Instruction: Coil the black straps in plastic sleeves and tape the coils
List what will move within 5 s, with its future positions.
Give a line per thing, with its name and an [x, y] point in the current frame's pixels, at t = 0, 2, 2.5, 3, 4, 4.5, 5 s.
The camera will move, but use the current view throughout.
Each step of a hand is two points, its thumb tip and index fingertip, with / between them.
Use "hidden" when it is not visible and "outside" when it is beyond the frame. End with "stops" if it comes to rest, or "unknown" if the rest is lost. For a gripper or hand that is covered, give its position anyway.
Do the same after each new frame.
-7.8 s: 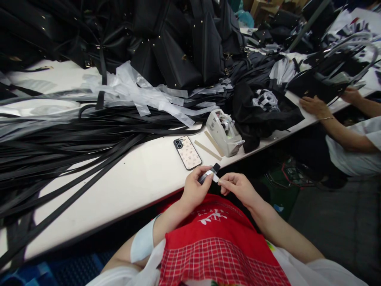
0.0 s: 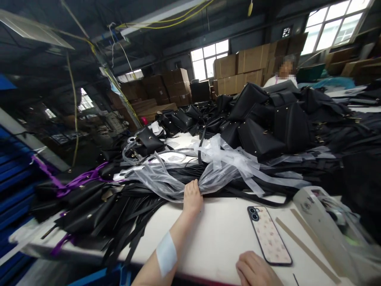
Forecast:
black strap in plastic sleeve: [192, 188] outside outside outside outside outside [307, 281]
left hand: [199, 194]/[199, 183] outside outside outside outside outside [291, 227]/[294, 223]
right hand: [242, 267]/[238, 273] outside outside outside outside outside outside

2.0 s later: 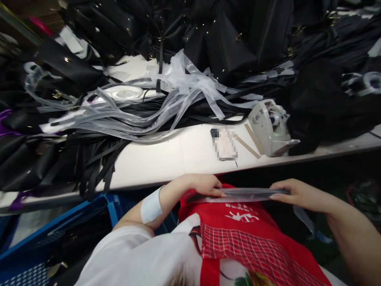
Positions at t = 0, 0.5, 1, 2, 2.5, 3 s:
black strap in plastic sleeve: [245, 195] [276, 173] [247, 192] [255, 188] [254, 190] [242, 161]
left hand: [229, 200]/[218, 200] [254, 184]/[241, 193] [253, 190]/[242, 201] [246, 194]/[240, 199] [249, 197]/[243, 207] [240, 130]/[244, 128]
right hand: [269, 200]/[268, 202] [312, 152]/[325, 157] [245, 189]/[252, 195] [263, 186]/[271, 189] [261, 192]/[267, 190] [255, 196]/[241, 212]

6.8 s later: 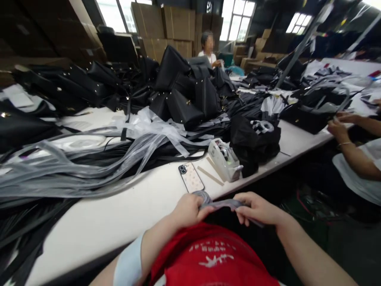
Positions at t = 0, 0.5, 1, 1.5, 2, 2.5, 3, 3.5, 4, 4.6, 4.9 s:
black strap in plastic sleeve: [207, 201] [211, 199] [221, 190] [217, 206] [212, 235] [208, 234] [212, 232] [211, 233] [214, 237] stops
paper strip: [210, 176] [210, 176] [210, 176] [210, 176] [210, 176] [208, 165] [216, 223] [215, 221] [214, 209] [213, 209] [211, 207]
left hand: [215, 209]/[202, 215] [207, 179]/[213, 201] [213, 185]/[218, 187] [213, 191]/[216, 193] [210, 211]/[213, 217] [207, 209]/[209, 216] [210, 209]/[216, 216] [208, 212]/[213, 217] [218, 220]/[216, 224] [217, 221]/[216, 226] [213, 216]/[212, 220]
right hand: [234, 211]/[234, 213] [222, 195]/[217, 205] [226, 189]/[222, 194] [217, 210]/[214, 200] [211, 196]/[211, 199] [217, 173]/[216, 173] [227, 226]/[234, 231] [215, 229]/[221, 227] [215, 206]/[220, 216] [212, 210]/[216, 215] [216, 207]/[217, 215]

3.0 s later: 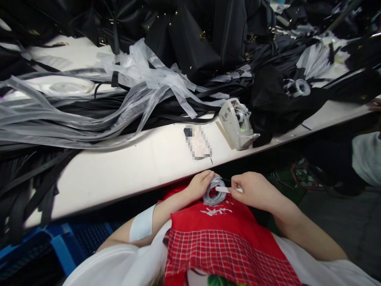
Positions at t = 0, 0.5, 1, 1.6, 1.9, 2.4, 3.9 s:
black strap in plastic sleeve: [214, 191] [213, 193] [216, 197] [217, 196] [216, 194] [217, 196] [225, 184]
paper strip: [226, 190] [225, 187] [225, 176] [225, 177] [222, 174] [222, 176] [232, 185]
left hand: [215, 173]/[219, 179] [213, 175]/[216, 179] [222, 183]/[219, 186] [222, 184]/[220, 188] [217, 179]/[216, 182] [220, 186]/[217, 178] [230, 182]/[226, 180]
right hand: [231, 189]/[237, 194] [218, 190]/[224, 189] [220, 171]/[224, 180] [217, 175]/[220, 179] [221, 172]/[221, 178] [220, 181]/[221, 182] [252, 129]/[249, 133]

